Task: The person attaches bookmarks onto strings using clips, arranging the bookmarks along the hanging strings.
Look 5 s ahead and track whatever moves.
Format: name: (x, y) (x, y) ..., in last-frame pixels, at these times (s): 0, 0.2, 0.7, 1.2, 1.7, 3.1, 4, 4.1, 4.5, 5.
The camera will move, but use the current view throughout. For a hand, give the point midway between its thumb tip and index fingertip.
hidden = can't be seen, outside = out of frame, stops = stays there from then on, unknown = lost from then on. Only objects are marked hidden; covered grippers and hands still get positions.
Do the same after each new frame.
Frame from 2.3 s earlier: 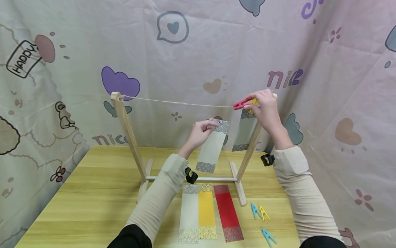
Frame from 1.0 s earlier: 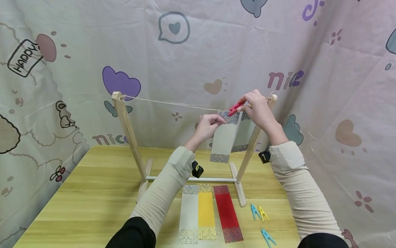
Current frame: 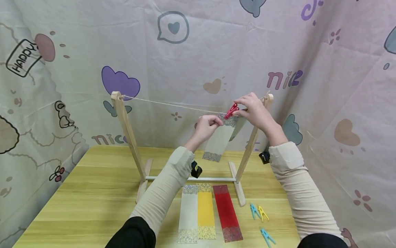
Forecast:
left hand: (218, 124) (216, 124) (213, 126) (208, 130) (203, 137) (196, 150) (193, 158) (193, 160) (194, 162) (191, 165)
right hand: (231, 107) (231, 107) (237, 105) (245, 111) (250, 121) (251, 144) (250, 156) (250, 158) (250, 164) (250, 171)

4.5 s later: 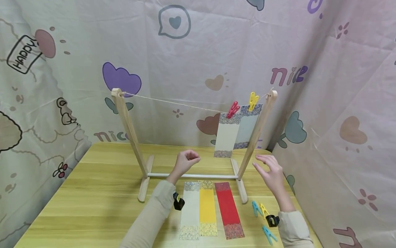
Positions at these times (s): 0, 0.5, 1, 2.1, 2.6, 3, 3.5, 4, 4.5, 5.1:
left hand: (195, 159) (193, 163) (191, 167) (189, 178) (188, 182) (188, 185) (189, 191) (189, 198) stops
right hand: (253, 162) (252, 169) (252, 175) (252, 191) (252, 197) (251, 202) (252, 205) (250, 209) stops

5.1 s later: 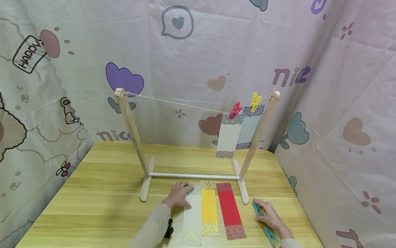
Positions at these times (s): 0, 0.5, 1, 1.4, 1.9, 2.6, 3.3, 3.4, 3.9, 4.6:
white bookmark with patterned ends: (192, 216) (193, 219) (194, 219) (194, 219) (195, 217) (195, 214) (193, 208) (193, 207) (193, 204) (192, 200)
blue clothespin: (258, 210) (258, 210) (259, 210) (259, 209) (258, 205) (256, 203) (256, 199) (255, 197) (251, 193) (249, 185)
left hand: (188, 200) (188, 203) (187, 203) (188, 203) (189, 199) (188, 197) (188, 191) (188, 191) (188, 187) (188, 183)
right hand: (251, 212) (251, 212) (251, 212) (251, 210) (252, 209) (255, 207) (256, 200) (255, 199) (251, 194) (250, 187)

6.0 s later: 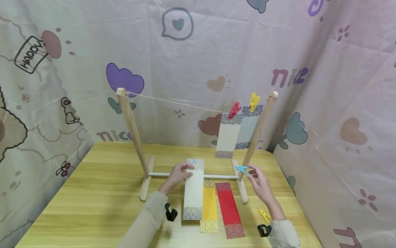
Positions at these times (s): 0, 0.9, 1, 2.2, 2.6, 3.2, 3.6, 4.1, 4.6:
white bookmark with patterned ends: (194, 189) (194, 183) (194, 181) (196, 172) (197, 168) (199, 161) (200, 158) (200, 154) (200, 150)
blue clothespin: (243, 170) (241, 157) (242, 155) (235, 135) (233, 129) (233, 118) (232, 112) (229, 108) (222, 107)
left hand: (189, 173) (189, 167) (189, 165) (192, 156) (192, 152) (195, 146) (197, 143) (196, 139) (197, 135)
right hand: (244, 171) (243, 158) (244, 156) (238, 137) (236, 130) (236, 118) (235, 112) (231, 107) (224, 105)

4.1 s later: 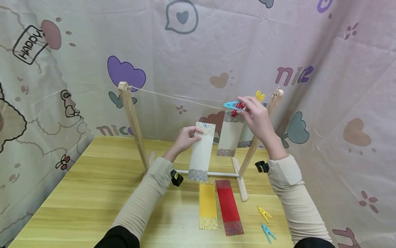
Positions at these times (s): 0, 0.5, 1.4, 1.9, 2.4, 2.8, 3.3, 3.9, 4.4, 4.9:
white bookmark with patterned ends: (202, 152) (201, 147) (202, 140) (204, 139) (204, 137) (203, 137) (201, 137) (210, 134) stops
blue clothespin: (233, 105) (226, 105) (219, 104) (219, 106) (216, 109) stops
left hand: (198, 136) (199, 132) (199, 128) (201, 126) (202, 125) (202, 125) (201, 126) (195, 128) (193, 132) (192, 139)
right hand: (235, 104) (228, 103) (221, 100) (221, 100) (216, 103) (214, 106) (212, 105) (219, 105) (229, 116) (239, 128)

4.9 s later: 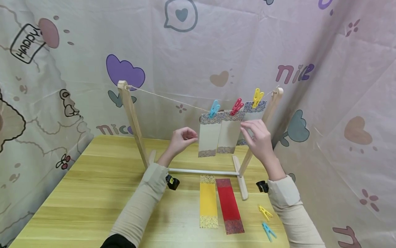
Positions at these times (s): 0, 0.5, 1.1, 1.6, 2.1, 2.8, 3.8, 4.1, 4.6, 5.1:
left hand: (192, 138) (190, 143) (191, 151) (193, 157) (194, 164) (198, 171) (200, 182) (202, 184) (202, 189) (203, 190)
right hand: (239, 127) (243, 136) (247, 146) (247, 154) (249, 162) (254, 177) (256, 196) (257, 202) (258, 207) (260, 210)

